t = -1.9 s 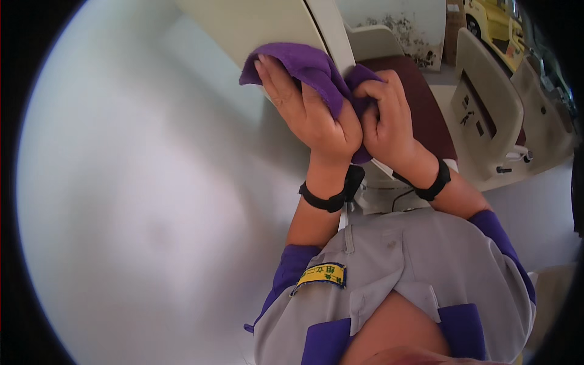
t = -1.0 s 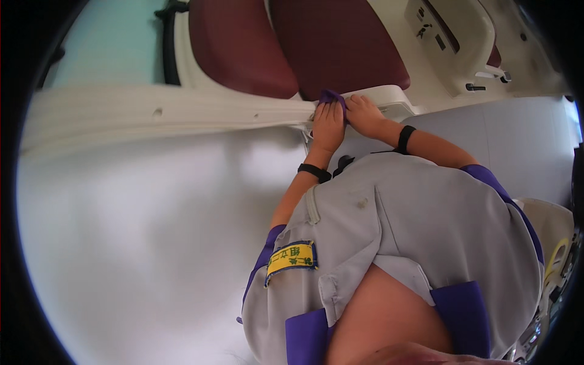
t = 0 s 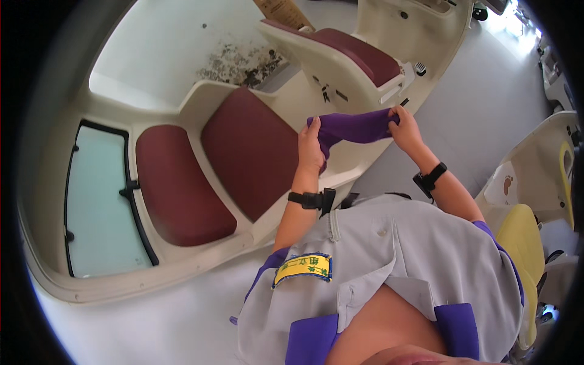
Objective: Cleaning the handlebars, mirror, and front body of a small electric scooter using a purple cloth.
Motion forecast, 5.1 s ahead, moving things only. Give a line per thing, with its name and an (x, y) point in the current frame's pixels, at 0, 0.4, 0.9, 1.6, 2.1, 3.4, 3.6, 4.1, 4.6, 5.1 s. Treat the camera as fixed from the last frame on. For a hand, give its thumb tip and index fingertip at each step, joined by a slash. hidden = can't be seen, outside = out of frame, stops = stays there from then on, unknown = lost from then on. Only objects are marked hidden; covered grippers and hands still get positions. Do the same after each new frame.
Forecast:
purple cloth: (351, 127) (328, 59) (320, 57) (339, 71) (299, 50) (317, 54) (334, 63) (317, 48) (348, 85) (393, 48)
left hand: (315, 115)/(326, 113) (303, 67)/(310, 58) (316, 56)/(318, 56) (350, 73)/(342, 65) (303, 46)/(300, 48) (322, 50)/(313, 47) (346, 61)/(334, 52) (327, 47)/(324, 46) (363, 93)/(360, 83) (387, 41)/(385, 39)
right hand: (390, 120)/(390, 112) (362, 55)/(361, 44) (333, 67)/(333, 51) (353, 78)/(349, 66) (314, 52)/(305, 42) (336, 61)/(327, 51) (356, 73)/(345, 62) (334, 61)/(328, 50) (365, 98)/(361, 85) (402, 45)/(398, 36)

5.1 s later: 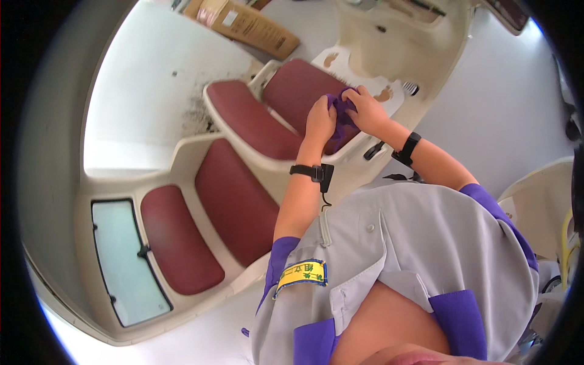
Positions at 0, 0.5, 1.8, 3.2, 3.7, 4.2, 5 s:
purple cloth: (340, 115) (401, 23) (389, 20) (398, 16) (401, 18) (401, 12) outside
left hand: (333, 106)/(332, 100) (392, 16)/(393, 14) (382, 10)/(382, 8) (404, 22)/(400, 14) (409, 25)/(403, 18) (410, 22)/(400, 10) outside
right hand: (351, 110)/(346, 97) (418, 21)/(414, 8) (395, 18)/(395, 6) (411, 24)/(405, 15) (411, 20)/(402, 9) (412, 13)/(406, 4) outside

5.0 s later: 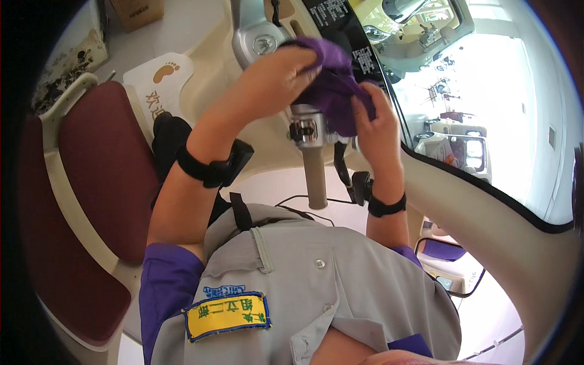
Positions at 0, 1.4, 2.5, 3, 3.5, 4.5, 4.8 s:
purple cloth: (330, 84) (344, 116) (278, 51) (289, 46) (282, 42) (270, 106) (273, 104)
left hand: (321, 82)/(328, 70) (330, 108)/(335, 104) (261, 66)/(273, 60) (278, 60)/(293, 50) (272, 60)/(285, 45) (252, 117)/(268, 110) (263, 124)/(276, 114)
right hand: (359, 103)/(364, 90) (331, 158)/(345, 143) (255, 77)/(271, 68) (262, 67)/(276, 61) (253, 60)/(267, 53) (274, 126)/(289, 112) (277, 125)/(288, 115)

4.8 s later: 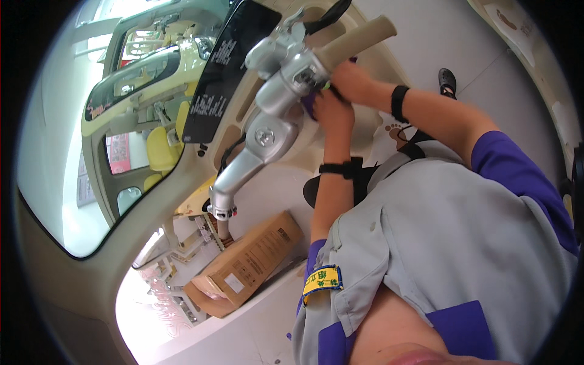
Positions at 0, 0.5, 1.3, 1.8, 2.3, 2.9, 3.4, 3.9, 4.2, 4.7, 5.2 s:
purple cloth: (318, 96) (330, 64) (333, 26) (340, 61) (328, 94) (319, 125) (321, 98) (319, 128) (282, 128) (261, 138) (272, 145)
left hand: (342, 96)/(327, 87) (347, 83)/(337, 72) (356, 49)/(342, 34) (345, 94)/(340, 78) (340, 100)/(333, 84) (330, 139)/(324, 129) (338, 106)/(332, 98) (323, 140)/(319, 132) (292, 136)/(279, 135) (250, 143)/(237, 136) (277, 141)/(266, 142)
right hand: (336, 83)/(323, 78) (347, 65)/(329, 57) (342, 16)/(330, 6) (346, 64)/(333, 56) (340, 78)/(326, 72) (331, 117)/(311, 110) (331, 86)/(317, 81) (331, 125)/(315, 118) (310, 136)/(289, 129) (277, 132)/(257, 132) (288, 136)/(272, 132)

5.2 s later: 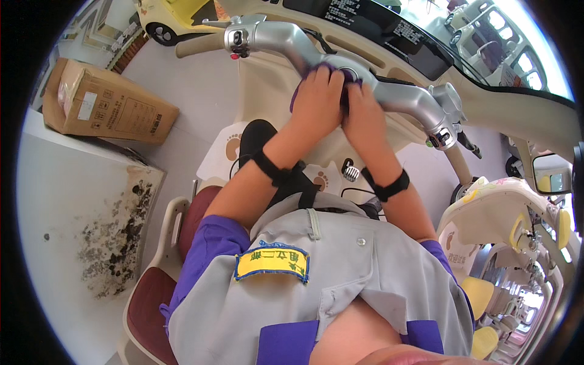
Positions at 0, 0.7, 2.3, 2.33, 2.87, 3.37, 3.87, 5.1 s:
purple cloth: (334, 86) (342, 83) (332, 138) (332, 138) (333, 137) (326, 138) (320, 130) (318, 138)
left hand: (340, 92)/(340, 80) (343, 88)/(337, 77) (326, 129)/(328, 131) (328, 129)/(331, 132) (332, 126)/(333, 126) (325, 126)/(329, 123) (303, 119)/(305, 109) (318, 123)/(320, 119)
right hand: (347, 102)/(349, 84) (350, 92)/(349, 78) (331, 142)/(334, 133) (331, 141)/(334, 132) (326, 138)/(331, 128) (330, 143)/(326, 122) (332, 141)/(337, 128) (326, 139)/(324, 121)

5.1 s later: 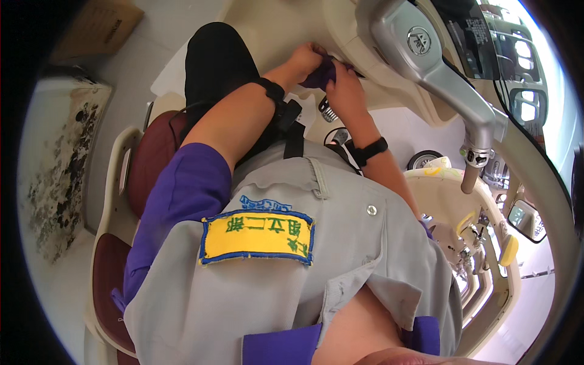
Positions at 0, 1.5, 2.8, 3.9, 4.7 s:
purple cloth: (320, 73) (318, 76) (338, 36) (395, 40) outside
left hand: (324, 57)/(327, 52) (309, 52)/(314, 46) (354, 38)/(348, 23) (382, 47)/(401, 35) outside
right hand: (333, 79)/(337, 58) (328, 95)/(331, 67) (335, 64)/(354, 45) (403, 57)/(418, 27) outside

